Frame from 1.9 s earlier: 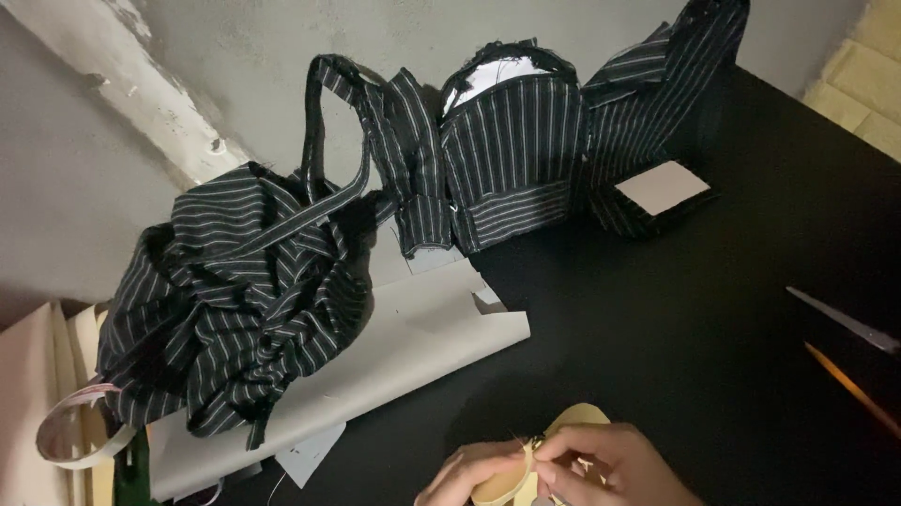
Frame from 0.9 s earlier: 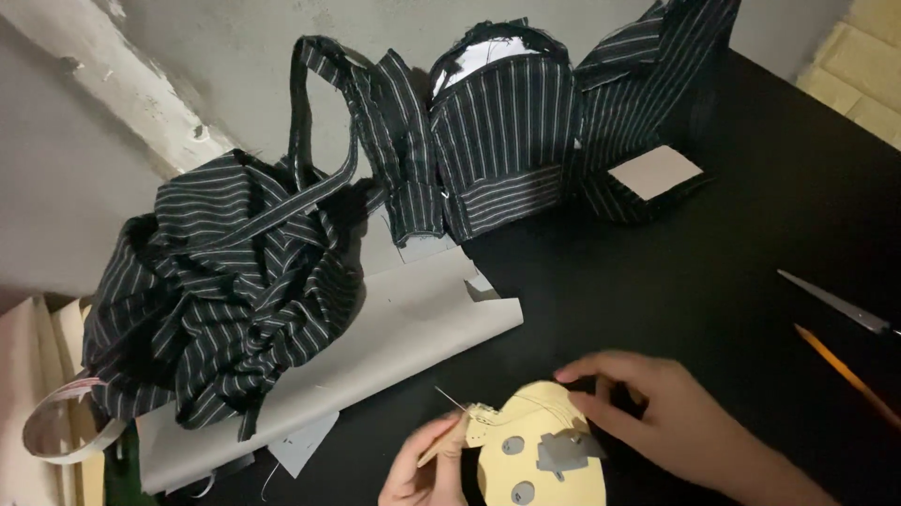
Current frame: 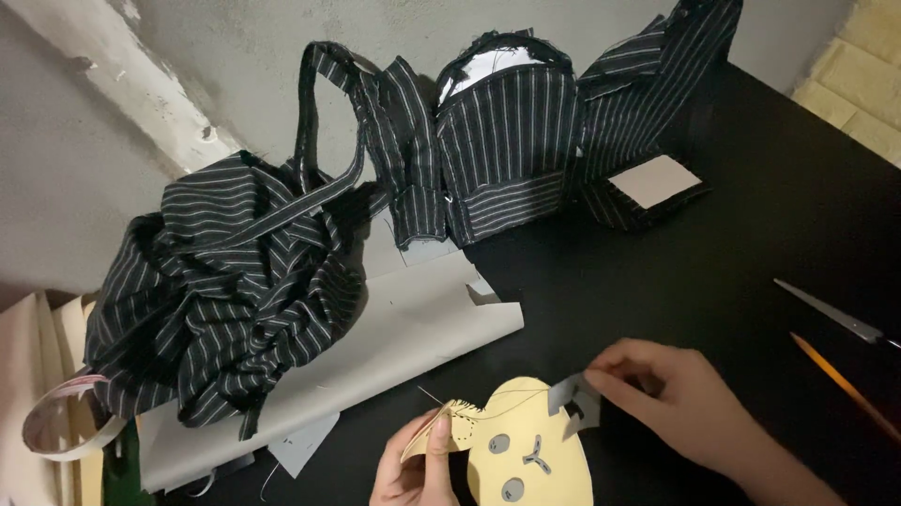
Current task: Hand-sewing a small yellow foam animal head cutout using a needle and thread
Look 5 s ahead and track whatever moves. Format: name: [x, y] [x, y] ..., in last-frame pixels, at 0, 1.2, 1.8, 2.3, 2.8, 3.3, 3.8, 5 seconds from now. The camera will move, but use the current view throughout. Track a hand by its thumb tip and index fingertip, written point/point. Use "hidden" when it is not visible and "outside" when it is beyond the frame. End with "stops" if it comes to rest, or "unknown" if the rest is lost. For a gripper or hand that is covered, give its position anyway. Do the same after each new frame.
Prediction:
yellow foam bunny head cutout: [524, 450] [523, 451] [525, 452] [550, 476] [559, 484] [558, 481] [553, 483] [547, 494]
gray scrap with Y-shaped cutout: [574, 402] [561, 377] [576, 392] [538, 449] [524, 430] [520, 441] [529, 436] [523, 414]
sewing needle with black thread: [432, 396] [437, 398] [437, 398] [494, 414] [498, 412] [502, 411] hidden hidden
left hand: [446, 422]/[440, 414] [448, 423]/[442, 416] [450, 421]/[443, 418] [495, 502]/[502, 449] [550, 500]/[549, 463] [523, 473]/[538, 461] [540, 455]/[552, 453] [513, 466]/[549, 460]
right hand: [594, 377]/[582, 384] [582, 362]/[583, 346] [602, 426]/[574, 384] [557, 437]/[563, 428] [549, 426]/[533, 418] [544, 456]/[534, 423] [551, 442]/[538, 425] [544, 422]/[549, 420]

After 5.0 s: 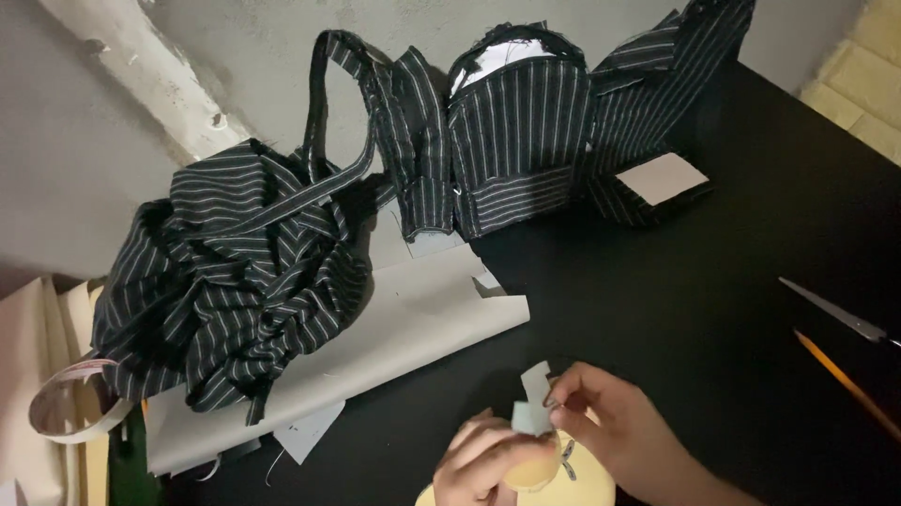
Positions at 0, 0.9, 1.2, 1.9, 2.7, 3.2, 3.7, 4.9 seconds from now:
yellow foam bunny head cutout: [555, 481] [563, 482] [558, 490] [555, 488] [549, 489] [556, 499] outside outside
gray scrap with Y-shaped cutout: [534, 401] [542, 405] [544, 407] [665, 289] [609, 356] [617, 321] [629, 313] [604, 406]
left hand: [522, 452]/[556, 448] [550, 473]/[571, 441] [521, 472]/[558, 460] [498, 426]/[507, 424] [506, 421]/[504, 412] [515, 422]/[515, 416] [556, 471]/[557, 468] [493, 435]/[494, 431]
right hand: [549, 412]/[554, 411] [559, 428]/[568, 426] [552, 424]/[571, 428] [649, 325]/[657, 306] [627, 376]/[612, 383] [631, 342]/[607, 337] [646, 335]/[636, 334] [627, 424]/[599, 426]

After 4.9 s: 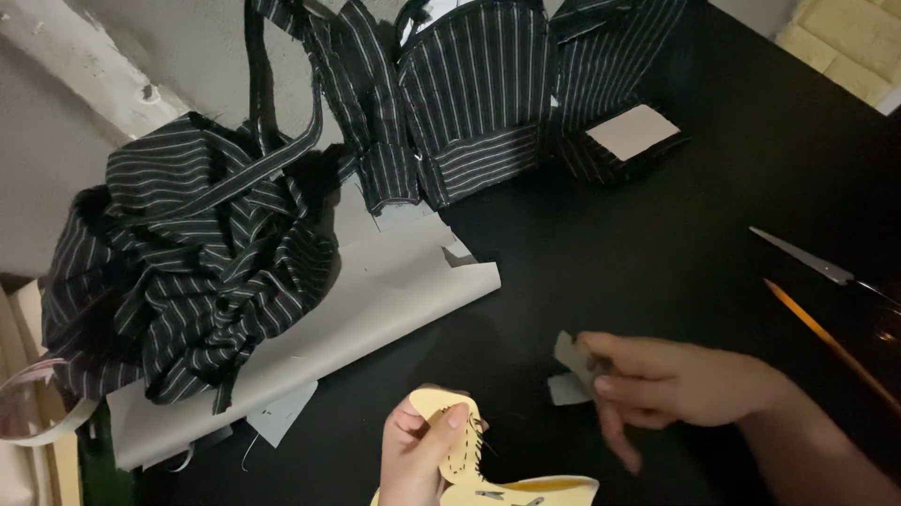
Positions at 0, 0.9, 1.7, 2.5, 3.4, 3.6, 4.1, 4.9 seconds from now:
yellow foam bunny head cutout: [486, 489] [504, 497] [502, 499] [511, 500] [526, 497] [529, 503] [543, 495] [488, 502]
gray scrap with Y-shaped cutout: [572, 371] hidden hidden hidden hidden hidden [758, 194] [575, 315]
left hand: [465, 407]/[466, 403] [507, 438]/[481, 449] [491, 422]/[487, 431] [490, 419]/[483, 430] [511, 435]/[488, 446] [520, 442]/[485, 450] [500, 410]/[500, 410] [344, 419]/[315, 380]
right hand: [593, 387]/[567, 391] [689, 237]/[690, 238] [717, 222]/[721, 233] [739, 217]/[746, 224] [867, 201]/[867, 219] [883, 217]/[881, 240] [750, 201]/[747, 208] [573, 331]/[589, 274]

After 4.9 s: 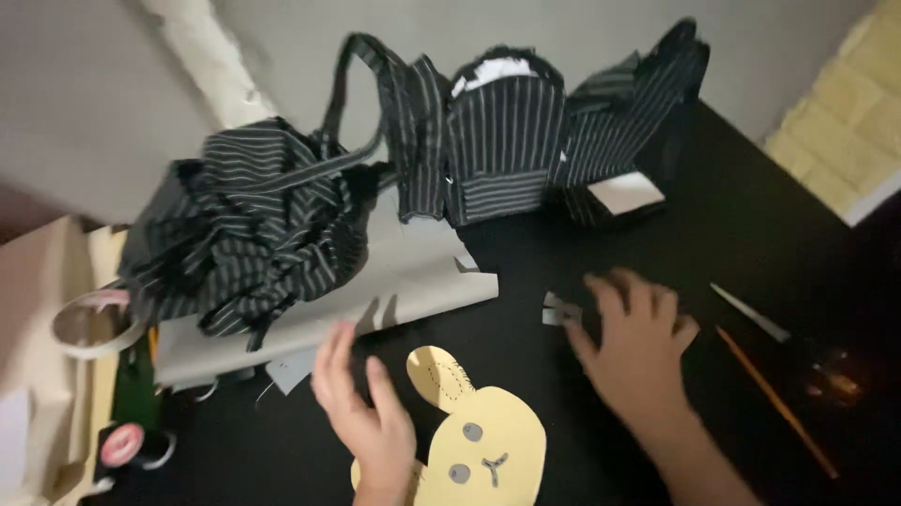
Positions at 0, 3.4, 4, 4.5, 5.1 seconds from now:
yellow foam bunny head cutout: [479, 450] [498, 464] [482, 398] [487, 394] [482, 387]
gray scrap with Y-shaped cutout: [560, 311] [560, 311] [587, 303] [579, 287] [576, 286]
left hand: [368, 361]/[348, 326] [437, 469]/[437, 450] [444, 363]/[423, 349] [449, 337]/[440, 344] [435, 332]/[441, 329]

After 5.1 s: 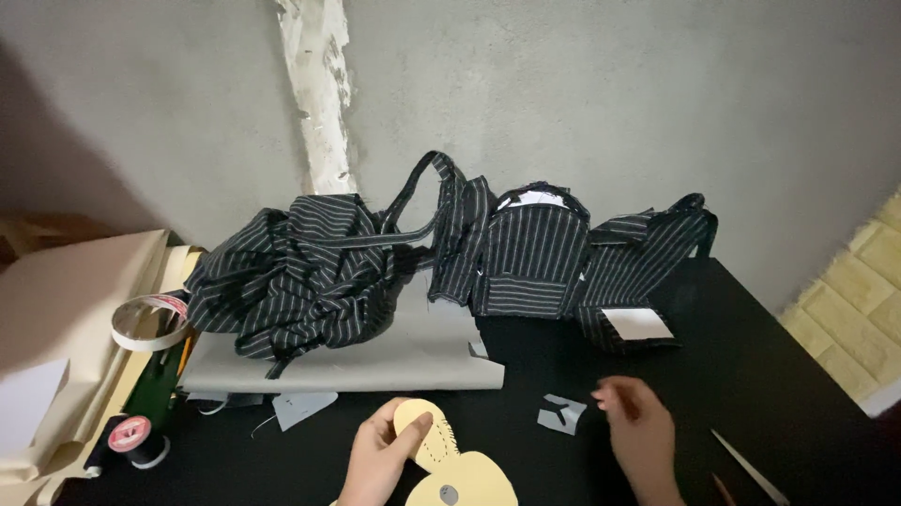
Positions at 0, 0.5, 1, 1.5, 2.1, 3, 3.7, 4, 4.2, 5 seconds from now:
yellow foam bunny head cutout: [455, 481] [456, 481] [456, 493] [464, 494] [462, 482] [472, 492] [469, 478] stops
gray scrap with Y-shaped cutout: [560, 413] [579, 396] [583, 488] stops
left hand: [427, 415]/[433, 415] [423, 412]/[430, 414] [430, 430]/[438, 421] [448, 439]/[447, 431] [466, 449]/[463, 443] [469, 452]/[471, 444] [453, 442]/[472, 432] [463, 439]/[477, 431] stops
right hand: [607, 394]/[600, 386] [601, 395]/[596, 389] [746, 374]/[744, 373] [573, 443]/[574, 433] [481, 476]/[479, 483] [491, 466]/[484, 474] [484, 462]/[475, 457] [484, 457]/[474, 464] [485, 461]/[480, 474] [483, 464]/[479, 476]

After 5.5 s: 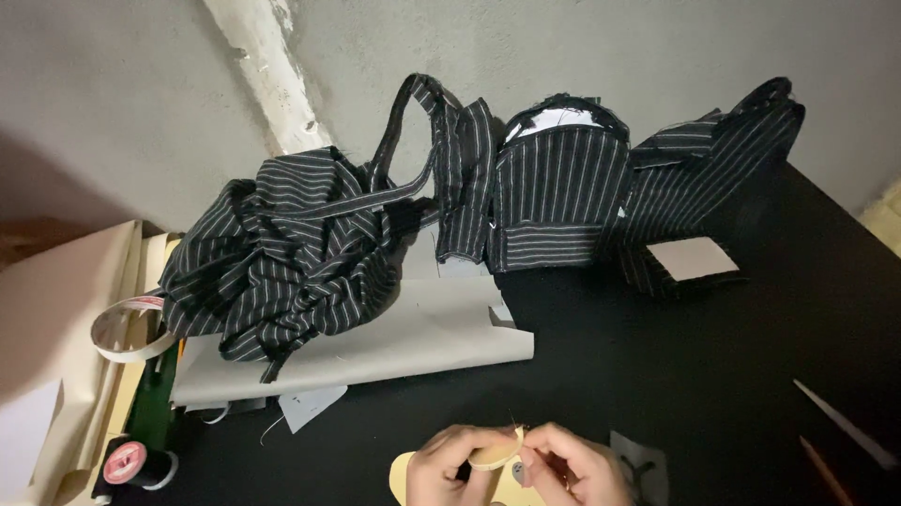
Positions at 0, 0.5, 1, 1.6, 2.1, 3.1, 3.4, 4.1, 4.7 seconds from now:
yellow foam bunny head cutout: [507, 478] [505, 481] [511, 498] [517, 502] [487, 453] [510, 505] [494, 486] [479, 455] [446, 469]
sewing needle with black thread: [517, 426] [507, 422] [503, 418] [510, 416] [433, 385] [528, 424] [496, 410] [424, 378] hidden
left hand: [503, 450]/[514, 441] [493, 434]/[506, 432] [502, 439]/[507, 428] [507, 450]/[516, 442] [426, 400]/[430, 402] [513, 449]/[515, 453] [463, 416]/[471, 415] [422, 397]/[427, 396] [395, 393]/[401, 394]
right hand: [524, 448]/[522, 472] [520, 447]/[507, 450] [524, 448]/[509, 449] [529, 444]/[524, 466] [502, 505]/outside [526, 441]/[523, 445] [525, 445]/[521, 426] [498, 486]/[506, 489] [572, 411]/[568, 402]

